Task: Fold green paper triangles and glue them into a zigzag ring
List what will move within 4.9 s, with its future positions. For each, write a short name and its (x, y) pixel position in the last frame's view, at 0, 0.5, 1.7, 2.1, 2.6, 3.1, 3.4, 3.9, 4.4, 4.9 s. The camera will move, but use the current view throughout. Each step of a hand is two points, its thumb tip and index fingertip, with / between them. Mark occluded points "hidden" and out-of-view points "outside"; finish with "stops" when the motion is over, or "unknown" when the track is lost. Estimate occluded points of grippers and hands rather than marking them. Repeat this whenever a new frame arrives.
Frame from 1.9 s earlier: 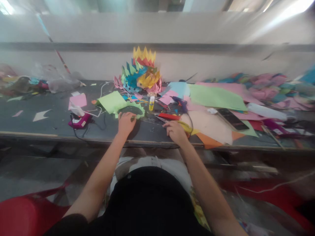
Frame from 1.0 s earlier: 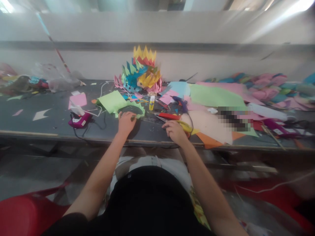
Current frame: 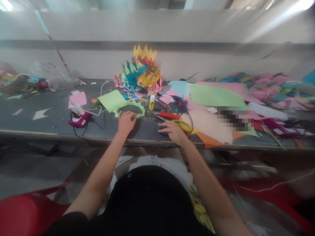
right hand: (169, 133)/(161, 136) (170, 134)/(161, 138) (166, 125)/(167, 127) (240, 130)/(238, 134) (200, 122)/(195, 124) (157, 124)/(154, 127) stops

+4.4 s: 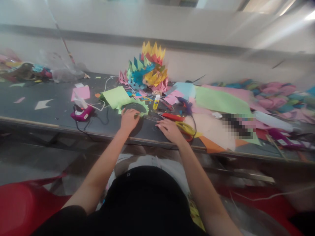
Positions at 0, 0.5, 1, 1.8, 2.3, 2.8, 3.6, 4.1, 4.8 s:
right hand: (159, 125)/(155, 127) (159, 126)/(156, 128) (159, 126)/(155, 127) (160, 125)/(157, 130) (160, 125)/(156, 127) (161, 123)/(158, 130) (162, 124)/(159, 131) (155, 132)/(152, 129) (154, 135)/(153, 128)

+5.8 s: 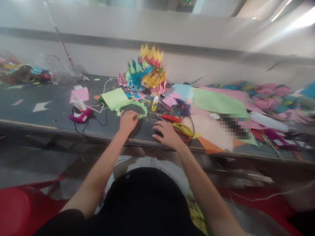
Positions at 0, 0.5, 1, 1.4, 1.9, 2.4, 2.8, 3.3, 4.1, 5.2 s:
right hand: (153, 135)/(152, 129) (153, 136)/(153, 133) (153, 136)/(152, 131) (153, 136)/(154, 135) (155, 134)/(154, 133) (164, 124)/(164, 125) (164, 125)/(166, 126) (158, 127)/(159, 122) (164, 123)/(164, 124) (163, 125)/(166, 128)

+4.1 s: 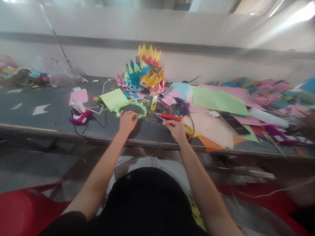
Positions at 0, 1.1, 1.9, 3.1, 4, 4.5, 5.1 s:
green zigzag paper ring: (132, 109) (132, 110) (133, 110) (133, 110) (165, 137) (171, 138) (157, 129)
left hand: (136, 117)/(138, 117) (137, 117)/(138, 117) (138, 118)/(139, 118) (138, 118)/(139, 118) (153, 152)/(157, 153) (150, 149)/(149, 148) (133, 132)/(134, 132)
right hand: (164, 122)/(163, 123) (163, 124)/(166, 127) (162, 126)/(164, 128) (219, 129)/(203, 135) (184, 133)/(182, 126) (203, 132)/(198, 140) (185, 127)/(179, 124)

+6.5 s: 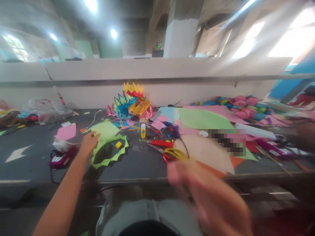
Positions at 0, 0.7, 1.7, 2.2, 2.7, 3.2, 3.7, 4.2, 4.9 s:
folded green paper sheet: (104, 132) (116, 124) (120, 123) (139, 100) (161, 111) (158, 100) (162, 97) (177, 88) (183, 93)
left hand: (100, 134)/(97, 133) (132, 154)/(127, 139) (119, 141)/(114, 130) (124, 121)/(129, 113) (147, 126)/(155, 119) (149, 117)/(142, 118) (147, 98)/(142, 104) (162, 98)/(162, 98) (167, 96)/(164, 93)
right hand: (189, 198)/(183, 172) (183, 125)/(188, 121) (185, 121)/(189, 120) (160, 112)/(156, 103) (154, 133)/(147, 135) (175, 108)/(176, 109) (192, 100)/(194, 101) unknown

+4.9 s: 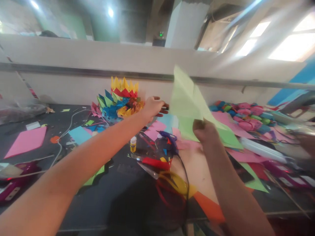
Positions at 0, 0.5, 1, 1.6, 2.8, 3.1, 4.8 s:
folded green paper sheet: (190, 102) hidden hidden (202, 122) (200, 124) (200, 124) hidden
large light blue paper sheet: (166, 122) (166, 122) (166, 122) (166, 122) (164, 112) (162, 96) hidden
pink paper piece: (154, 130) (154, 130) (154, 130) (154, 130) (154, 130) (154, 130) (147, 154)
left hand: (166, 103)/(162, 97) (147, 114)/(147, 109) (133, 127)/(133, 122) (128, 132)/(128, 128) (129, 136)/(131, 138) (131, 139)/(133, 140) (144, 186)/(143, 172)

